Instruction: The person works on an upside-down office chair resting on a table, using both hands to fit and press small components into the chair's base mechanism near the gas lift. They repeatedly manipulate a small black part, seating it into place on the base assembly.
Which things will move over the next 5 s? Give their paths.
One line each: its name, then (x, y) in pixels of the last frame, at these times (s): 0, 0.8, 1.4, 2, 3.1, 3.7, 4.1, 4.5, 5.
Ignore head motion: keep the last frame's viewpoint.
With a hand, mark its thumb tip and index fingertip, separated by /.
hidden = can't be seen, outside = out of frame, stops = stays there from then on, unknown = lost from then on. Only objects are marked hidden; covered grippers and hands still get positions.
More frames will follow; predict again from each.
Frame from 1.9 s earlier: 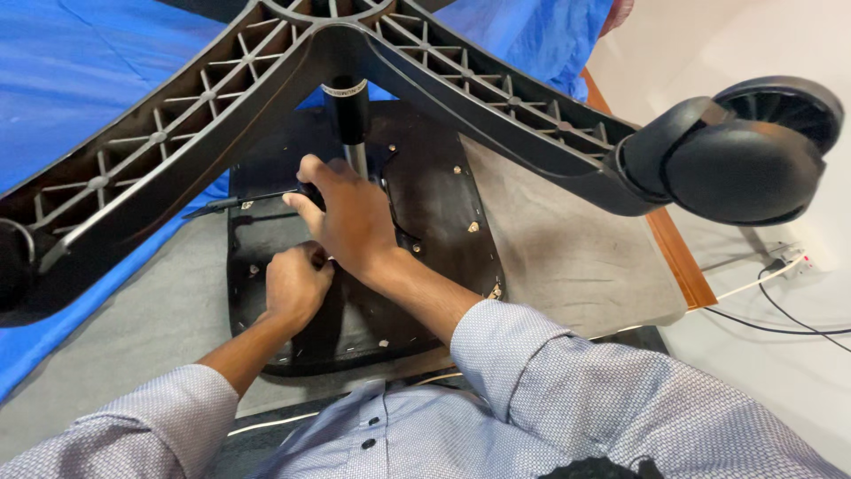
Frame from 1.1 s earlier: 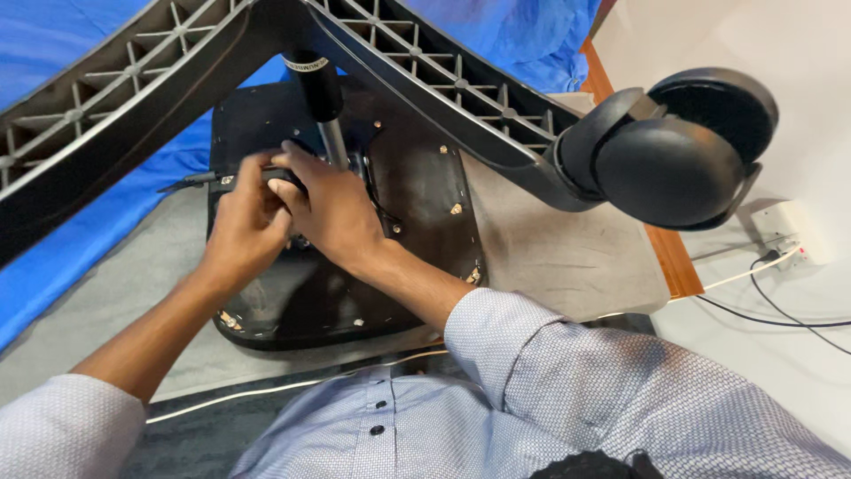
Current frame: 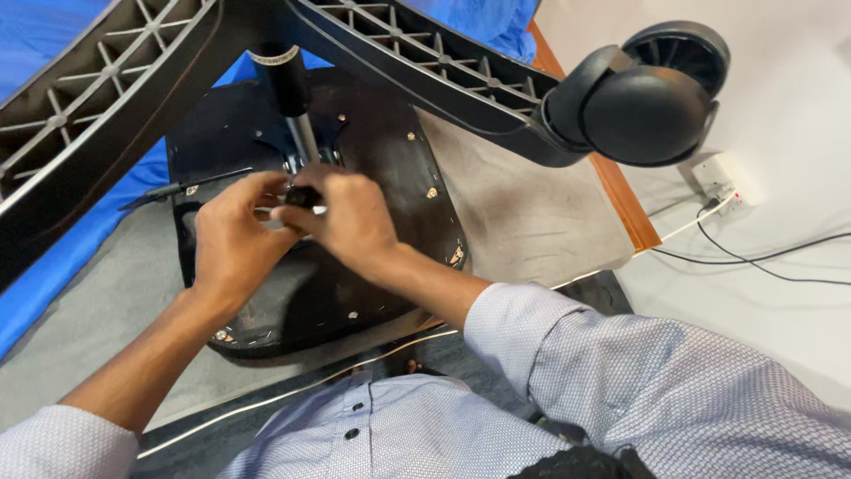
black-handled screwdriver: (300, 198) (256, 195) (245, 188) (240, 188) (261, 188) (263, 194) (248, 197) (257, 189) (244, 198)
left hand: (294, 222)/(285, 178) (248, 205)/(242, 146) (235, 203)/(235, 141) (234, 200)/(236, 143) (258, 199)/(253, 155) (256, 213)/(254, 208) (244, 206)/(248, 171) (269, 221)/(284, 157) (238, 212)/(241, 152)
right hand: (274, 213)/(294, 181) (238, 208)/(260, 174) (230, 198)/(250, 171) (220, 193)/(235, 161) (242, 197)/(262, 170) (242, 195)/(255, 171) (226, 206)/(239, 180) (238, 197)/(257, 168) (235, 190)/(224, 160)

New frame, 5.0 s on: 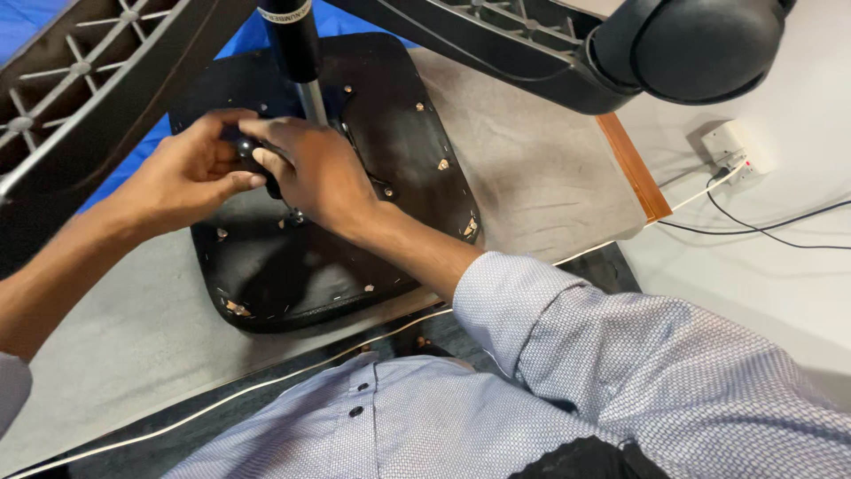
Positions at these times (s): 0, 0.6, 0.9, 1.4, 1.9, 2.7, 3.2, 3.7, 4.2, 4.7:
black-handled screwdriver: (263, 162) (258, 150) (276, 143) (288, 155) (278, 156) (258, 158) (270, 157) (270, 155) (267, 160) (277, 159)
left hand: (258, 177)/(257, 116) (267, 163)/(246, 98) (282, 169)/(275, 103) (285, 177)/(281, 111) (274, 169)/(260, 108) (256, 174)/(258, 154) (272, 180)/(261, 164) (271, 175)/(266, 151) (263, 180)/(268, 158) (267, 177)/(273, 160)
right hand: (256, 153)/(243, 122) (251, 155)/(253, 131) (268, 148)/(282, 127) (269, 158)/(279, 133) (267, 162)/(263, 127) (235, 167)/(254, 148) (246, 165)/(256, 143) (251, 164)/(267, 135) (245, 166)/(258, 136) (252, 158)/(271, 145)

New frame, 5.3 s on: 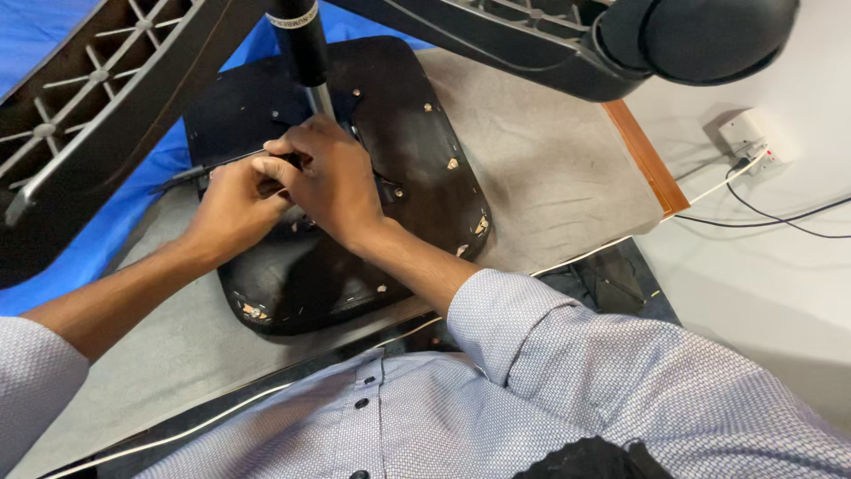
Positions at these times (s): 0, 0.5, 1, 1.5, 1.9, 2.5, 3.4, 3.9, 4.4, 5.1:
black-handled screwdriver: (289, 162) (281, 176) (274, 169) (271, 176) (274, 158) (285, 156) (283, 162) (283, 167) (275, 172) (280, 152)
left hand: (297, 188)/(297, 173) (281, 196)/(281, 177) (275, 189)/(278, 168) (282, 195)/(265, 129) (288, 181)/(289, 164) (293, 182)/(291, 162) (296, 185)/(284, 163) (284, 190)/(280, 167) (280, 195)/(267, 177) (294, 178)/(292, 157)
right hand: (264, 163)/(276, 150) (260, 182)/(270, 161) (257, 169)/(261, 143) (249, 170)/(254, 150) (269, 149)/(258, 126) (279, 158)/(283, 136) (263, 163)/(271, 143) (273, 169)/(282, 150) (260, 175)/(266, 154) (275, 151)/(267, 117)

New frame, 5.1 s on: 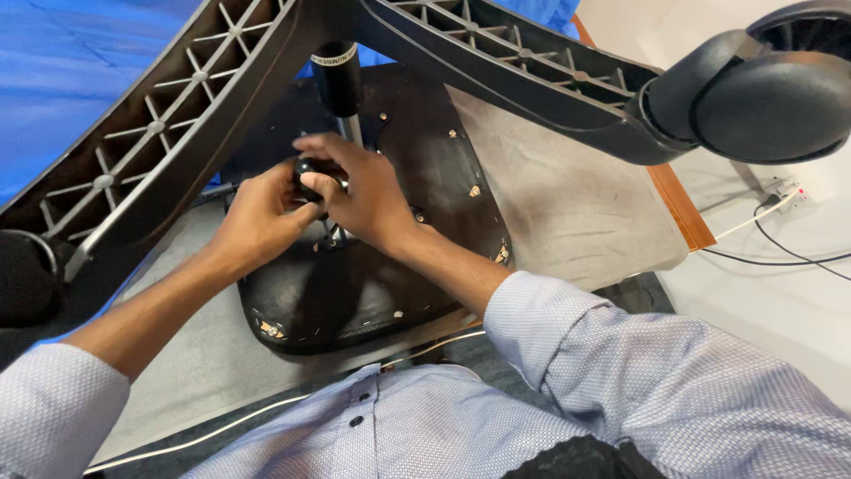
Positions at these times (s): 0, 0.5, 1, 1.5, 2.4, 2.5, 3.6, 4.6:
left hand: (321, 203)/(321, 181) (320, 202)/(308, 200) (314, 202)/(308, 192) (314, 212)/(298, 203) (312, 207)/(304, 207) (313, 211)/(305, 200) (319, 192)/(312, 152) (325, 208)/(311, 143)
right hand: (307, 178)/(301, 145) (298, 177)/(283, 155) (303, 189)/(298, 159) (298, 196)/(303, 168) (296, 186)/(290, 155) (297, 183)/(299, 163) (293, 168)/(287, 140) (315, 181)/(307, 159)

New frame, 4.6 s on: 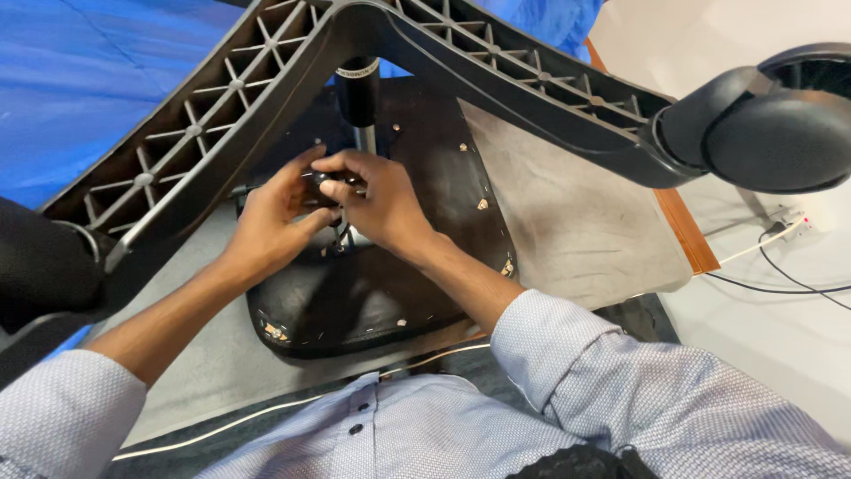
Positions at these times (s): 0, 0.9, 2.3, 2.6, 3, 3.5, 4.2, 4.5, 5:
black-handled screwdriver: (327, 186) (319, 186) (324, 186) (324, 188) (312, 186) (306, 198) (321, 191) stops
left hand: (332, 216)/(322, 153) (337, 208)/(326, 174) (330, 214)/(305, 202) (325, 208)/(311, 197) (316, 207)/(306, 209) (320, 211)/(311, 192) (330, 205)/(335, 186) (324, 214)/(315, 209) (325, 219)/(312, 191)
right hand: (324, 190)/(318, 168) (312, 180)/(306, 162) (317, 185)/(312, 162) (309, 191)/(314, 173) (311, 196)/(310, 162) (304, 205)/(294, 178) (313, 192)/(310, 170) (303, 197)/(311, 181) (303, 191)/(308, 180)

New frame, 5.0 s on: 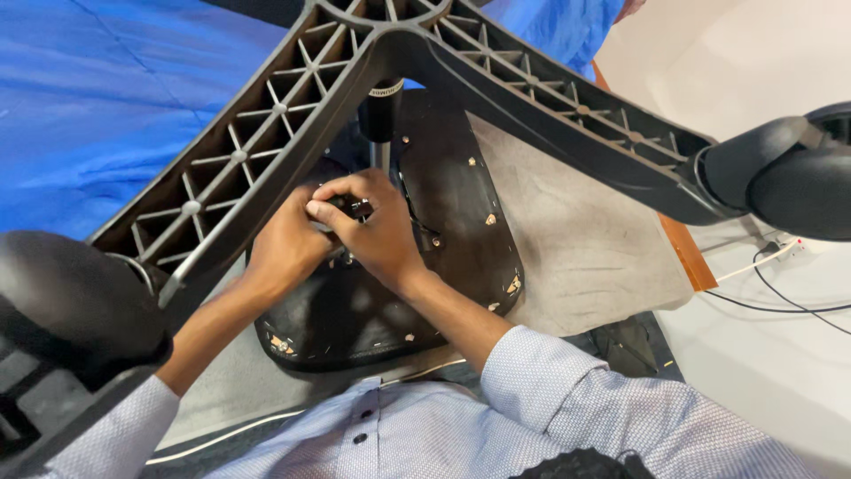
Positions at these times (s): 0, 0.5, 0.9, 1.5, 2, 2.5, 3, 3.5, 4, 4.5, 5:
black star-shaped chair base with casters: (391, 27) (391, 27) (391, 27) (391, 27) (391, 27) (396, 64) (379, 66) stops
left hand: (335, 232)/(321, 203) (338, 230)/(330, 204) (328, 226)/(319, 218) (339, 231)/(338, 200) (350, 233)/(336, 180) (274, 185)/(187, 109) (281, 208)/(254, 153) (344, 219)/(346, 193) (326, 228)/(328, 212) (335, 220)/(322, 175) (335, 230)/(334, 213)
right hand: (319, 206)/(324, 195) (322, 208)/(322, 188) (311, 213)/(315, 197) (318, 208)/(312, 186) (330, 210)/(340, 188) (329, 212)/(329, 190) (328, 215)/(335, 190) (338, 215)/(339, 193) (320, 221)/(331, 198) (319, 213)/(322, 196) (301, 227)/(316, 216)

